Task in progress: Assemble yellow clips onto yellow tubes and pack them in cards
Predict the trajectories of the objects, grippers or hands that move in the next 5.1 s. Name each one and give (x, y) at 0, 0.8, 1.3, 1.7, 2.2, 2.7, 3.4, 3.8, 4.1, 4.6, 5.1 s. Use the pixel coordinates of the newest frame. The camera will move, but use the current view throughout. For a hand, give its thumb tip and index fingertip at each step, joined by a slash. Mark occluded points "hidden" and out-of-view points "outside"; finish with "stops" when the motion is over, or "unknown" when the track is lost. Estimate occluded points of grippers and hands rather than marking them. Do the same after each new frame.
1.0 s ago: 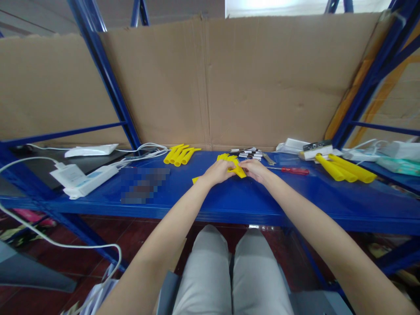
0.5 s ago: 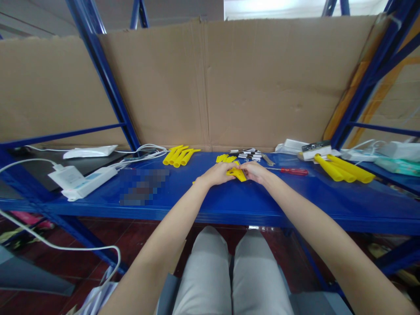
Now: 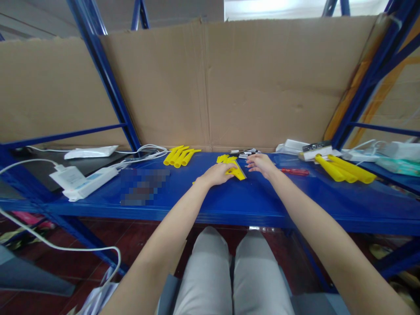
right hand: (247, 160)/(246, 159) (249, 164)/(248, 165) (250, 163)/(247, 165) (246, 160)/(243, 162) (239, 164)/(234, 167) (242, 165)/(236, 170) (237, 165)/(237, 168) stops

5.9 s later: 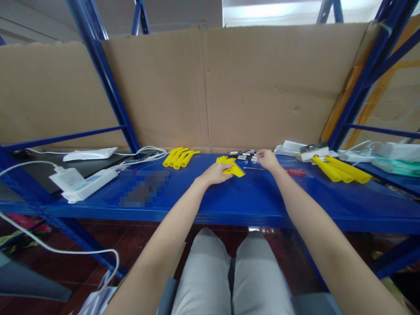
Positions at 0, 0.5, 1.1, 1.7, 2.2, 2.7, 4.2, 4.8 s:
yellow T-shaped scraper with tube handle: (226, 172) (226, 173) (226, 173) (226, 173) (217, 171) (216, 179) stops
left hand: (232, 175)/(233, 166) (232, 176)/(233, 167) (232, 177)/(233, 167) (232, 177)/(233, 168) (233, 165)/(234, 156) (226, 165)/(227, 163) (227, 166)/(230, 162) (228, 167)/(230, 163)
right hand: (256, 156)/(252, 157) (257, 164)/(254, 163) (256, 163)/(251, 162) (256, 165)/(254, 167) (251, 154)/(251, 156) (240, 149)/(242, 152) (229, 159)/(234, 160) (229, 160)/(233, 161)

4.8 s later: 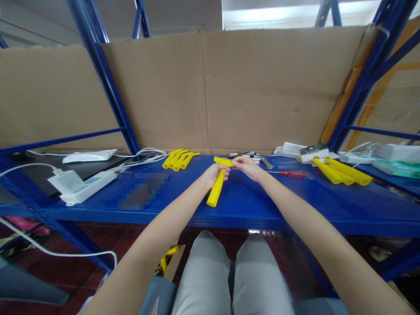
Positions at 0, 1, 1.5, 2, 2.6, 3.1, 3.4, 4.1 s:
red-handled screwdriver: (285, 173) (285, 173) (285, 173) (285, 173) (282, 173) (276, 143) (267, 153) (264, 158)
left hand: (228, 169)/(230, 165) (228, 170)/(230, 165) (228, 169)/(229, 166) (226, 169)/(226, 165) (225, 167)/(224, 163) (224, 168)/(223, 163) (222, 168)/(221, 163) (220, 170)/(221, 166)
right hand: (229, 162)/(233, 163) (230, 163)/(233, 159) (229, 163)/(232, 160) (259, 144)/(258, 145) (283, 177)/(286, 176) (275, 149)/(274, 148) (266, 155)/(265, 154) (264, 159)/(263, 159)

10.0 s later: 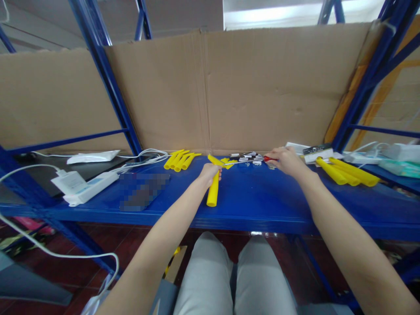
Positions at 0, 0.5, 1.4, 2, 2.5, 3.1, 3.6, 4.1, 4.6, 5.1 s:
yellow T-shaped scraper with tube handle: (214, 183) (214, 183) (207, 163) (202, 156) (199, 156) stops
red-handled screwdriver: (265, 158) (266, 158) (264, 151) (257, 158) (252, 161) stops
left hand: (221, 170)/(221, 166) (222, 169)/(221, 166) (215, 153)/(214, 155) (211, 150)/(211, 152) (208, 148)/(208, 148) stops
right hand: (267, 159)/(262, 159) (267, 159)/(262, 159) (267, 153)/(262, 151) (258, 161)/(259, 157) (252, 165)/(254, 161) stops

